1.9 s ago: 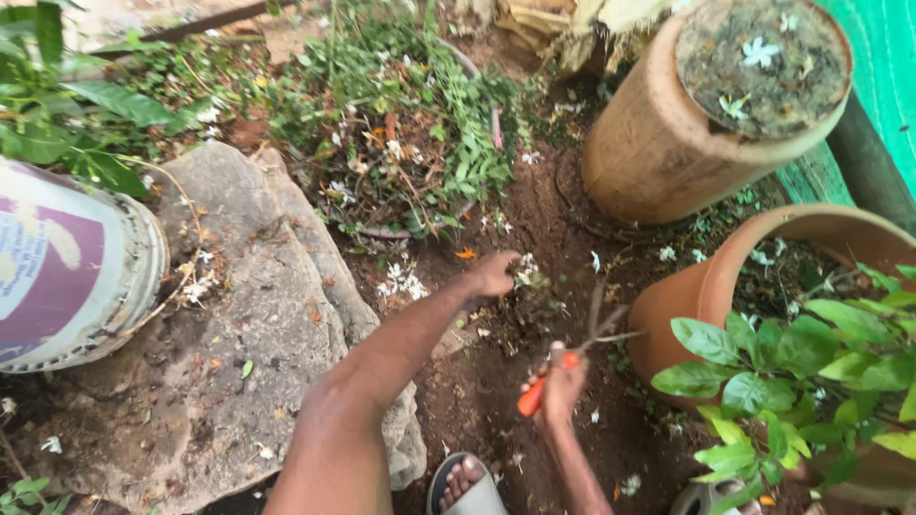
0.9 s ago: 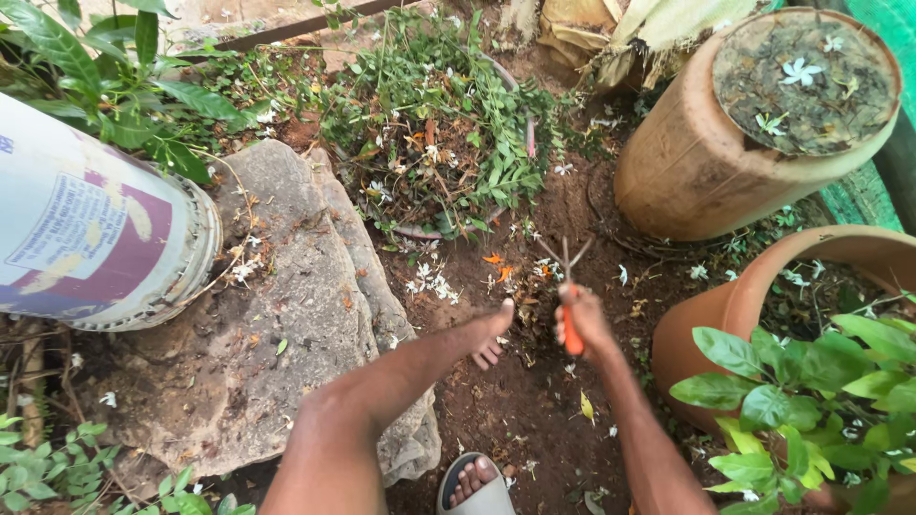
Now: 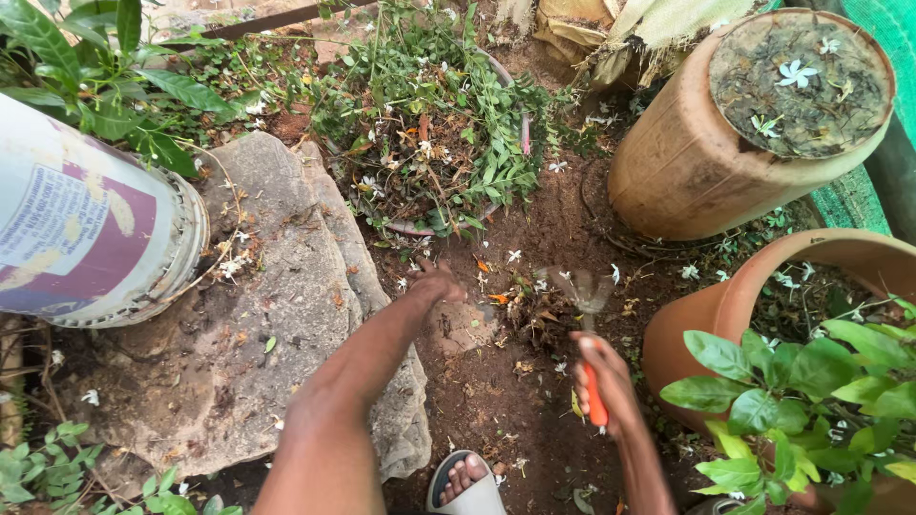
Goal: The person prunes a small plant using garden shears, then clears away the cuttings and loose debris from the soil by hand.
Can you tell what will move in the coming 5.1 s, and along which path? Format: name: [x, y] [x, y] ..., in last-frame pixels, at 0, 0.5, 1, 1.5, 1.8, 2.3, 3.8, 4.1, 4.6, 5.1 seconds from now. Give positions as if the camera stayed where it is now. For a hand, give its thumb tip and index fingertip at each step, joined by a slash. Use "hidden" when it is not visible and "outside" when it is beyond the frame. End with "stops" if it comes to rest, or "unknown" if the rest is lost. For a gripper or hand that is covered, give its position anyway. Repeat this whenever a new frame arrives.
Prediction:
orange-handled three-prong hand rake: [588, 340] [591, 356] [558, 367] [610, 345] [609, 337] [571, 370] stops
clump of dry leaves, petals and soil: [541, 315] [539, 320] [535, 317] [528, 306] [528, 306] [518, 320] [485, 352] [463, 363] [443, 147] [401, 124]
left hand: [468, 290]/[440, 256] [525, 331]/[506, 295] [522, 323]/[515, 292] [484, 307]/[479, 257] [434, 291]/[434, 240] [468, 298]/[474, 293] [298, 193]/[294, 178] [308, 191]/[299, 184] [309, 199]/[292, 162] [303, 201]/[277, 178]
right hand: [587, 345]/[574, 337] [586, 361]/[575, 356] [566, 360]/[549, 363] [602, 349]/[589, 341] [586, 344]/[609, 315] [478, 361]/[490, 304] [465, 406]/[474, 329] [474, 366]/[459, 352] [412, 150]/[418, 126] [379, 185]/[376, 111]

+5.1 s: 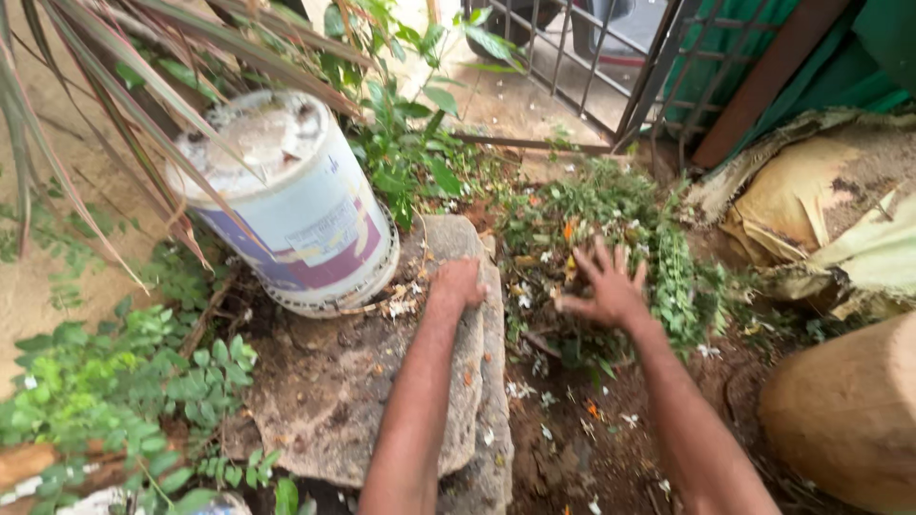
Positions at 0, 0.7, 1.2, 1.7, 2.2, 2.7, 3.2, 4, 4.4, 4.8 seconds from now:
orange-handled three-prong hand rake: outside outside [587, 485] [529, 440] [573, 448] [582, 430] [567, 397] [661, 415] [656, 436] [578, 508]
small bunch of orange and white petals and debris: hidden hidden hidden hidden hidden hidden [573, 416] [641, 453] [617, 481] outside
left hand: [487, 290]/[473, 265] [567, 300]/[554, 264] [554, 270]/[543, 243] [539, 306]/[531, 259] [513, 309]/[501, 286] [489, 325]/[469, 304] [494, 324]/[474, 305] [518, 323]/[502, 302] [523, 325]/[507, 301] [538, 322]/[515, 288]
right hand: [558, 303]/[579, 245] outside [578, 491]/[588, 471] [537, 452]/[536, 432] [575, 453]/[575, 469] [576, 444]/[562, 425] [575, 387]/[568, 398] [671, 418]/[673, 404] [664, 441]/[659, 437] outside/[578, 514]

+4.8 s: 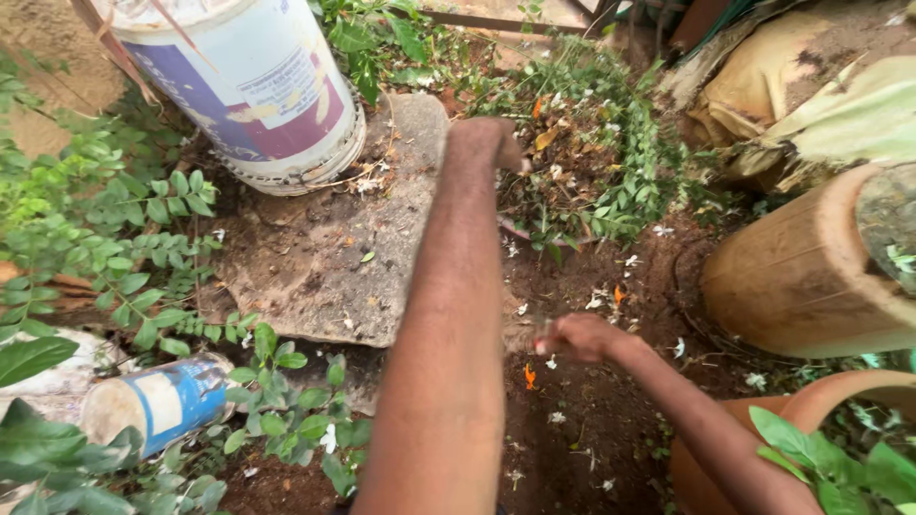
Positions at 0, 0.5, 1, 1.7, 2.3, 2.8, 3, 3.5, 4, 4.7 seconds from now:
orange-handled three-prong hand rake: [544, 345] [645, 297] [688, 296] [638, 281] [701, 290] [672, 307] [668, 312] [681, 315] [715, 300] [765, 250]
small bunch of orange and white petals and debris: [617, 296] [617, 296] [626, 295] [650, 289] [659, 295] [679, 286] [668, 293] [683, 296] [705, 291] [680, 285]
left hand: [520, 168]/[498, 140] [501, 168]/[482, 140] [502, 173]/[484, 152] [493, 178]/[475, 158] [523, 179]/[510, 161] [577, 169]/[560, 158] [570, 176]/[553, 159] [557, 174]/[539, 159] [559, 169]/[550, 156] [644, 127]/[680, 116]
right hand: [543, 348]/[544, 349] [642, 306]/[660, 304] [685, 298]/[704, 304] [630, 283]/[660, 291] [708, 292]/[730, 295] [675, 309]/[695, 309] [689, 324]/[690, 318] [708, 327]/[703, 327] [736, 315]/[736, 317] [783, 261]/[785, 239]

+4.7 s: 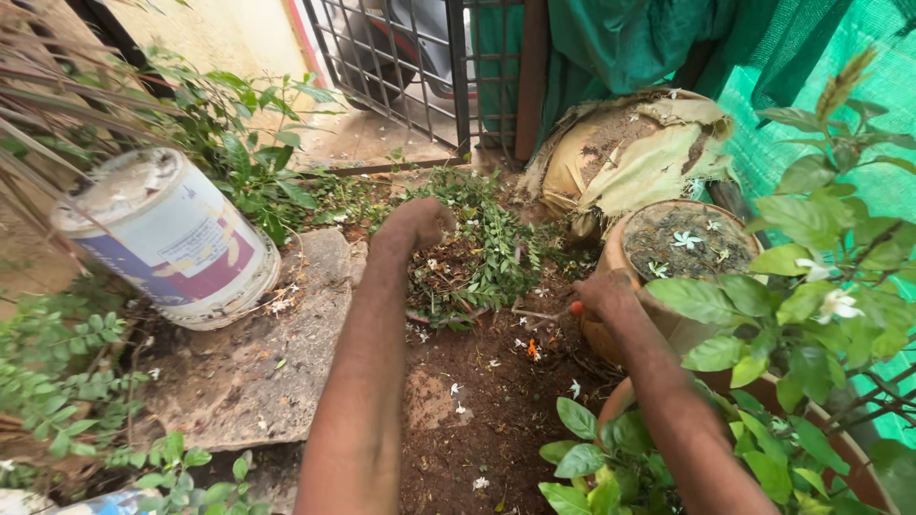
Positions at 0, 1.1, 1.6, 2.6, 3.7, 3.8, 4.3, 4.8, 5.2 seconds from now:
orange-handled three-prong hand rake: [575, 308] [615, 254] [614, 263] [620, 270] [619, 274] [621, 274] [618, 272] [632, 267] [750, 264]
small bunch of orange and white petals and debris: [531, 348] [531, 348] [537, 350] [514, 367] [437, 239] [458, 219] stops
left hand: [428, 240]/[454, 230] [545, 323]/[556, 283] [547, 393]/[577, 352] [523, 398]/[542, 366] [461, 232]/[462, 210] [458, 259]/[463, 222] [461, 262]/[462, 227] [498, 244]/[506, 205] [575, 247]/[579, 206]
right hand: [589, 313]/[586, 296] [630, 257]/[643, 267] [621, 274]/[630, 261] [628, 279]/[638, 274] [633, 279]/[634, 269] [636, 280]/[640, 273] [633, 278]/[633, 269] [634, 272]/[654, 276] [744, 265]/[761, 277]

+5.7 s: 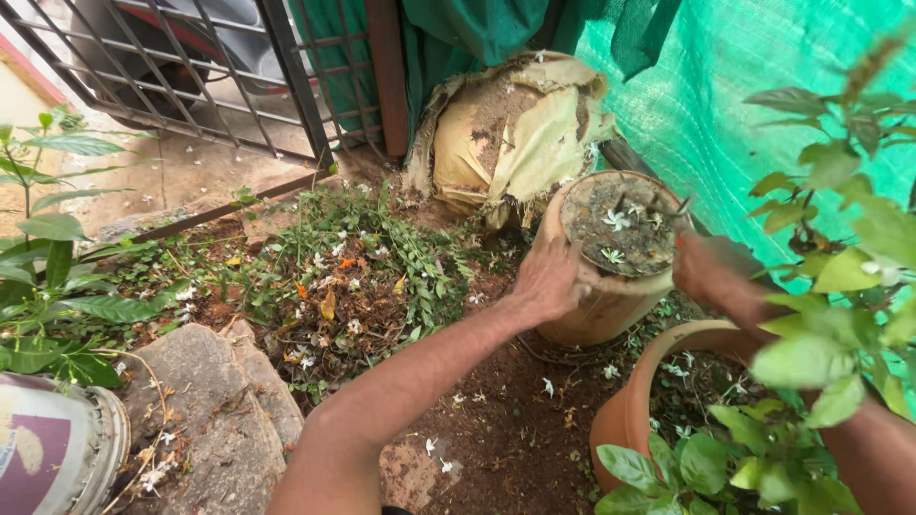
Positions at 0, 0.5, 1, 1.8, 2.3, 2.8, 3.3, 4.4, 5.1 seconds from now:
orange-handled three-prong hand rake: [683, 237] [702, 263] [725, 230] [744, 220] [761, 216] [771, 219] [761, 221] [695, 226] [709, 227]
handful of white flowers and dry leaf bits: [617, 220] [617, 220] [617, 220] [617, 220] [628, 225] [667, 235] [632, 231] [381, 238] hidden
left hand: [583, 294]/[571, 244] [589, 260]/[580, 224] [582, 242]/[587, 245] [596, 240]/[603, 241] [635, 218]/[632, 222] [693, 245]/[685, 236] [641, 234]/[643, 235] [401, 238]/[408, 221] outside
right hand: [672, 234]/[690, 245] [709, 283]/[696, 258] [724, 246]/[727, 241] [742, 231]/[747, 198] [758, 232]/[772, 194] [764, 235]/[785, 196] [759, 240]/[776, 196] [707, 248]/[708, 227] [718, 251]/[718, 212]

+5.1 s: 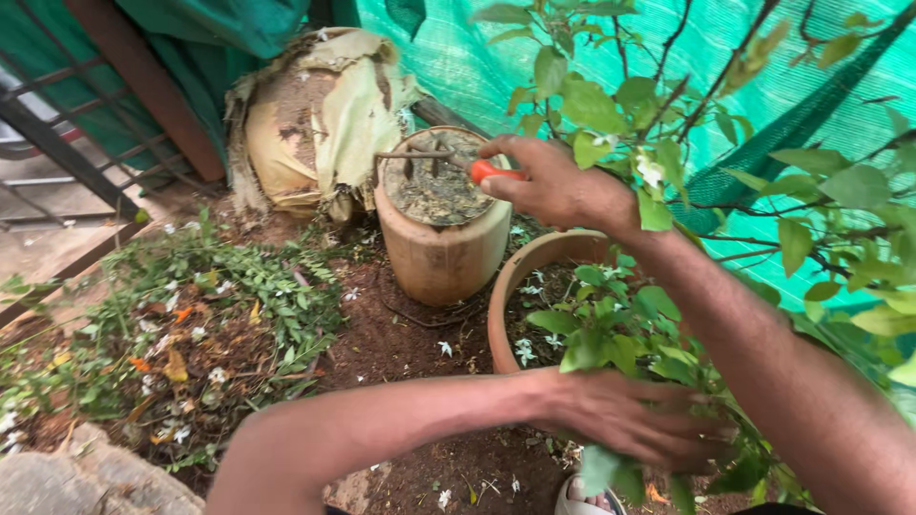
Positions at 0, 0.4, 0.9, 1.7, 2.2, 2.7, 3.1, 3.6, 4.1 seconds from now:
orange-handled three-prong hand rake: [479, 169] [504, 157] [673, 364] [591, 369] [590, 339] [602, 354] [599, 393] [584, 345] [596, 408]
left hand: [651, 421]/[707, 462] [656, 342]/[716, 317] [644, 308]/[677, 262] [665, 315]/[724, 281] [662, 309]/[714, 273] [682, 313]/[739, 278] [664, 304]/[726, 278] [663, 313]/[728, 291] [661, 318]/[721, 287]
right hand: [488, 187]/[487, 153] [507, 179]/[506, 134] [680, 372]/[675, 326] [596, 407]/[600, 364] [594, 349]/[601, 344] [606, 371]/[614, 355] [603, 418]/[619, 383] [580, 366]/[585, 330] [607, 457]/[599, 400]

